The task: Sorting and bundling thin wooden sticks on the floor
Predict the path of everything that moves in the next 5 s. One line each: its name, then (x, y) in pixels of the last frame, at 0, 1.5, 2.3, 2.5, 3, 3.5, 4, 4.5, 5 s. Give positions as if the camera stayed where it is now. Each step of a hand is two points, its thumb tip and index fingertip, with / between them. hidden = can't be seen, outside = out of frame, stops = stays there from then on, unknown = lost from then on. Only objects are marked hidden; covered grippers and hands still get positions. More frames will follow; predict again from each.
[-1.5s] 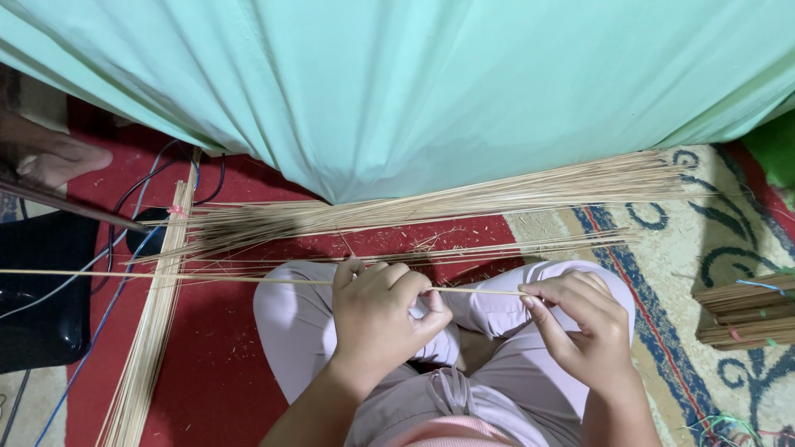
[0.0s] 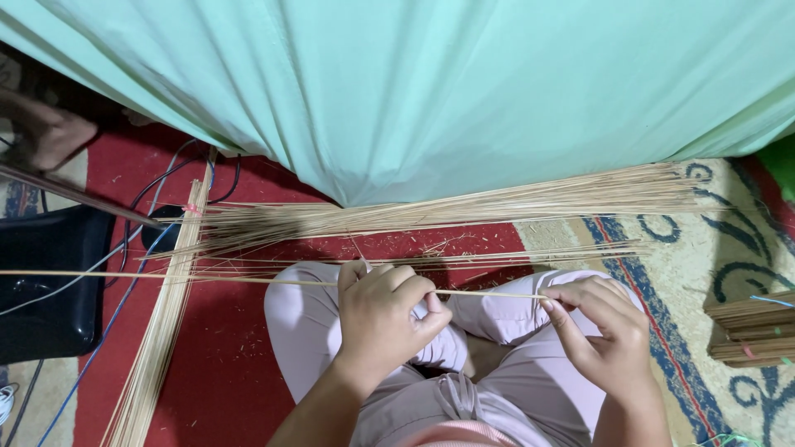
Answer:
left hand: (428, 290)/(425, 296) (415, 288)/(410, 295) (400, 285)/(403, 288) (397, 288)/(397, 294) (406, 286)/(407, 284) (388, 277)/(383, 292) (389, 285)/(384, 289) (405, 282)/(386, 292) (399, 274)/(378, 278)
right hand: (545, 305)/(546, 296) (562, 302)/(564, 293) (572, 302)/(575, 293) (573, 301)/(577, 291) (576, 298)/(579, 287) (591, 291)/(597, 283) (589, 291)/(591, 283) (590, 292)/(592, 284) (595, 286)/(600, 280)

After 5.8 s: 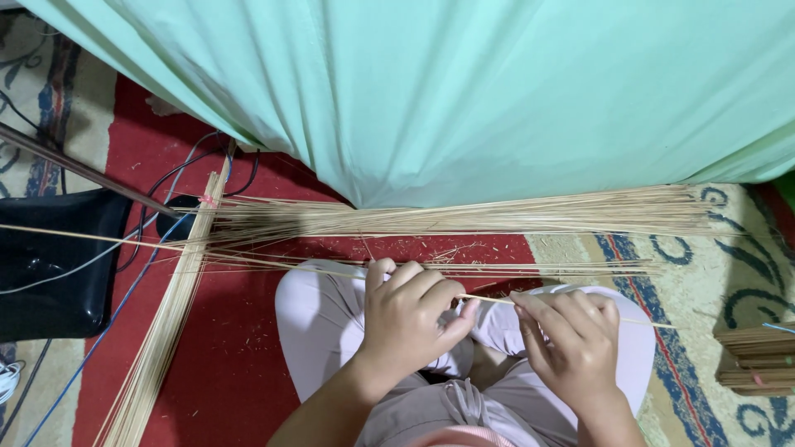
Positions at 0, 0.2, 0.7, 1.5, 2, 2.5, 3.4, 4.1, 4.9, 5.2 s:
thin wooden stick: (317, 271) (318, 269) (321, 271) (353, 239) (375, 237) (399, 256) (415, 306) (446, 297) (477, 270) (484, 272)
left hand: (471, 295)/(456, 296) (450, 292)/(454, 300) (477, 303)/(472, 289) (353, 232)/(342, 231) (227, 216)/(222, 215) (428, 311)/(408, 303) (478, 300)/(461, 297) (475, 304)/(477, 299) (410, 269)/(405, 266) (440, 267)/(437, 269)
right hand: (523, 308)/(516, 293) (521, 310)/(516, 298) (521, 310)/(514, 298) (550, 300)/(546, 292) (601, 301)/(599, 296) (557, 294)/(565, 289) (578, 311)/(584, 304) (525, 312)/(520, 300) (608, 292)/(613, 284) (580, 292)/(581, 279)

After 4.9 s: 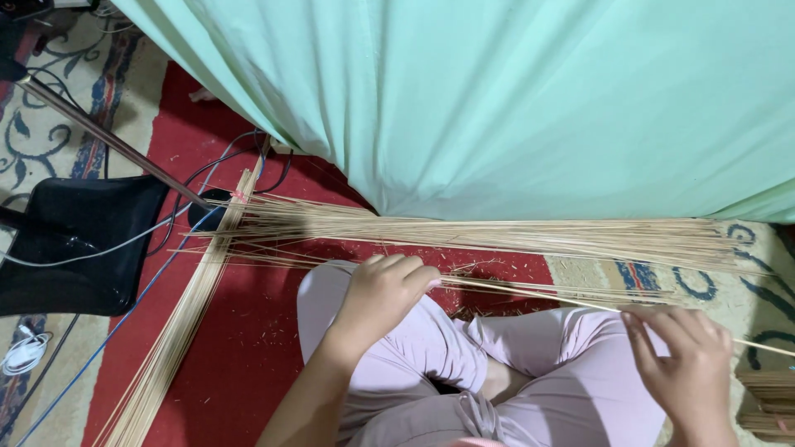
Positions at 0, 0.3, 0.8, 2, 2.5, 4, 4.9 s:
thin wooden stick: (497, 287) (504, 289) (502, 290) (468, 281) hidden hidden hidden
thin wooden stick: hidden hidden hidden hidden hidden (583, 234) (256, 232)
left hand: (433, 279)/(429, 275) (462, 280)/(460, 281) (257, 278)/(262, 264) (424, 273)/(426, 278) (435, 261)/(431, 258) (442, 220)/(440, 215) (285, 248)/(291, 237)
right hand: (628, 320)/(634, 313) (600, 318)/(602, 305) (653, 330)/(658, 319) (531, 286)/(527, 283) (523, 273)/(522, 267) (604, 235)/(604, 230) (560, 296)/(589, 262)

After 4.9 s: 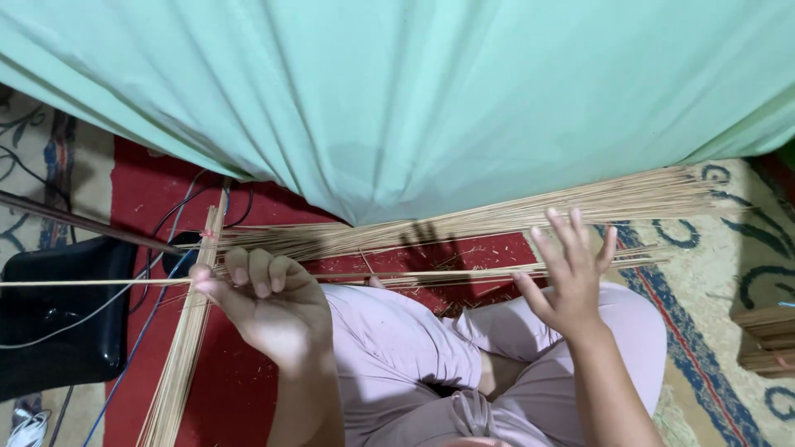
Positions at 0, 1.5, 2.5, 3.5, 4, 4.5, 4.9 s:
thin wooden stick: (161, 282) (251, 365) (443, 260) hidden hidden hidden hidden
thin wooden stick: hidden hidden hidden hidden hidden (526, 119) (221, 242)
left hand: (200, 289)/(205, 276) (444, 325)/(443, 303) (283, 288)/(282, 275) (386, 265)/(385, 264) (393, 243)/(392, 244) (416, 195)/(420, 189) (209, 242)/(206, 223)
right hand: (514, 263)/(531, 224) (467, 316)/(465, 304) (582, 253)/(583, 246) (497, 258)/(500, 252) (496, 247)/(496, 243) (449, 242)/(444, 217) (428, 272)/(408, 266)

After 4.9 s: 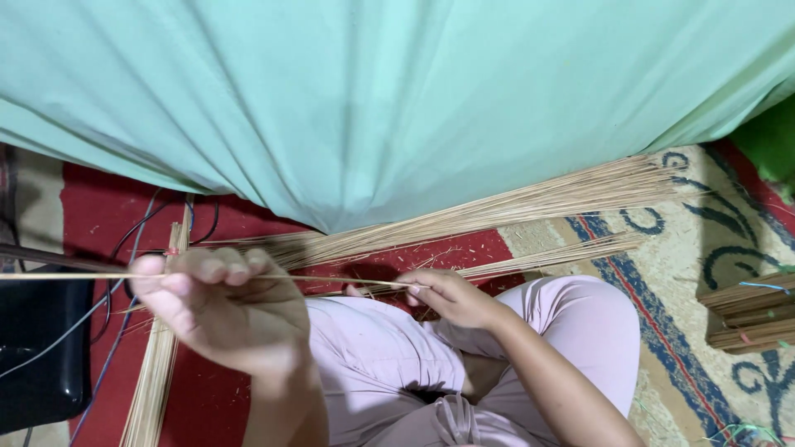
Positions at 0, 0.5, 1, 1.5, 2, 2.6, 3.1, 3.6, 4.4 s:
thin wooden stick: (186, 276) (270, 366) (263, 345) (269, 379) (250, 383) (246, 386) (247, 379) (273, 380) (286, 358)
left hand: (166, 285)/(163, 262) (388, 340)/(370, 317) (359, 324)/(359, 311) (430, 339)/(417, 330) (447, 344)/(443, 339) (482, 351)/(478, 343) (468, 341)/(465, 333) (417, 351)/(420, 344) (428, 330)/(387, 357)
right hand: (413, 288)/(393, 283) (429, 313)/(429, 310) (501, 296)/(494, 284) (477, 323)/(474, 323) (502, 334)/(488, 316) (507, 346)/(499, 319) (498, 347)/(483, 323) (529, 328)/(502, 315) (476, 336)/(460, 315)

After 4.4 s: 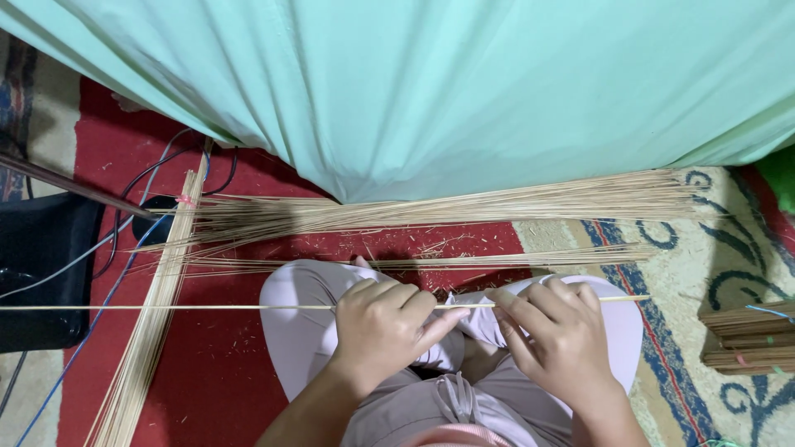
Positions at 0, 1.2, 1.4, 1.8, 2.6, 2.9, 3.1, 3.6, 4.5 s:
thin wooden stick: (317, 308) (413, 300) (414, 301) (407, 297) (413, 288) (433, 285) (442, 281) (437, 260) (441, 264)
left hand: (460, 300)/(418, 320) (428, 296)/(413, 295) (433, 301)/(423, 295) (406, 294)/(408, 286) (359, 290)/(349, 285) (288, 273)/(268, 280) (208, 252)/(202, 278) (419, 269)/(413, 263) (401, 270)/(394, 261)
right hand: (503, 314)/(491, 291) (549, 306)/(543, 289) (546, 308)/(543, 289) (580, 294)/(580, 291) (580, 299)/(577, 292) (621, 302)/(619, 298) (639, 304)/(638, 299) (473, 254)/(464, 251) (496, 273)/(500, 256)

